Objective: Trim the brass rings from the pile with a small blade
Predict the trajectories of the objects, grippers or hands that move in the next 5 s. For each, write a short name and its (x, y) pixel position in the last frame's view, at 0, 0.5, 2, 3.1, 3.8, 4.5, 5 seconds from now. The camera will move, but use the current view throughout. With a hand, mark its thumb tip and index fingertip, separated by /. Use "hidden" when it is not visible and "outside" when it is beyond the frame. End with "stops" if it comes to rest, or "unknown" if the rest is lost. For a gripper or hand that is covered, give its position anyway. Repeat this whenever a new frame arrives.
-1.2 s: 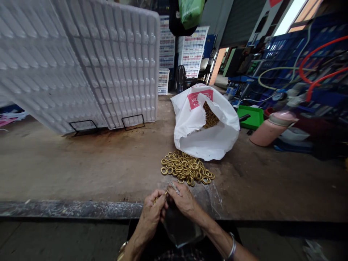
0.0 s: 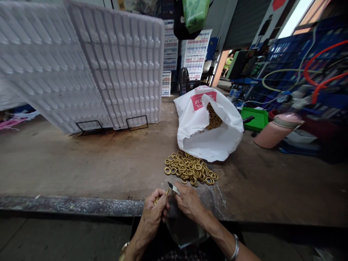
small blade with pale handle: (173, 188) (177, 192) (190, 181) (184, 184) (183, 186) (187, 183) (185, 186)
handful of brass rings: (157, 201) (159, 203) (162, 208) (160, 208) (161, 212) (166, 199) (165, 196)
left hand: (168, 193)/(168, 202) (171, 195)/(170, 203) (165, 193)/(166, 200) (165, 191)/(166, 198) (166, 194)/(166, 200) (177, 195)/(180, 192) (177, 191)/(176, 197)
right hand: (177, 194)/(173, 193) (170, 189)/(171, 197) (192, 185)/(189, 181) (186, 186)/(184, 184) (186, 190)/(180, 185) (180, 189)/(177, 188) (177, 186)/(178, 192)

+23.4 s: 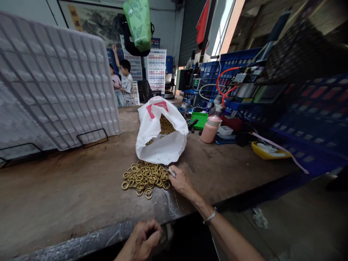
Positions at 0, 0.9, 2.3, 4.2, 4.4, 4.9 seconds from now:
small blade with pale handle: (171, 172) (156, 183) (147, 208) (143, 193) (141, 199) (140, 199)
brass ring: hidden (148, 196) (136, 210) hidden hidden hidden
brass ring: hidden hidden hidden (134, 195) (132, 202) (131, 205)
left hand: (163, 230)/(158, 240) (145, 201)/(150, 196) (137, 209)/(138, 215) (134, 201)/(138, 200) (132, 203)/(134, 207) (132, 207)/(136, 210)
right hand: (172, 173)/(169, 174) (149, 190)/(149, 189) (150, 213)/(145, 215) (141, 197)/(139, 195) (135, 202)/(135, 203) (134, 201)/(136, 206)

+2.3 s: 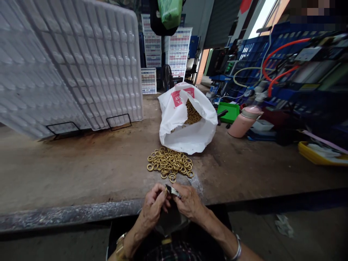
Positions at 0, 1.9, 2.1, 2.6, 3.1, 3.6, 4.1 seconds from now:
small blade with pale handle: (173, 191) (169, 176) (168, 182) (168, 182) (170, 183) (164, 191) (172, 179)
brass ring: hidden (161, 177) (160, 183) (159, 185) (159, 186) (155, 189) (162, 194)
left hand: (168, 190)/(167, 195) (164, 182)/(164, 182) (162, 184)/(162, 188) (162, 187)/(164, 190) (156, 186)/(158, 193) (156, 186)/(157, 192) (159, 194)/(163, 204)
right hand: (176, 196)/(172, 197) (168, 180)/(166, 178) (163, 183)/(163, 184) (161, 182)/(164, 187) (165, 185)/(164, 189) (165, 194)/(162, 194) (174, 183)/(171, 181)

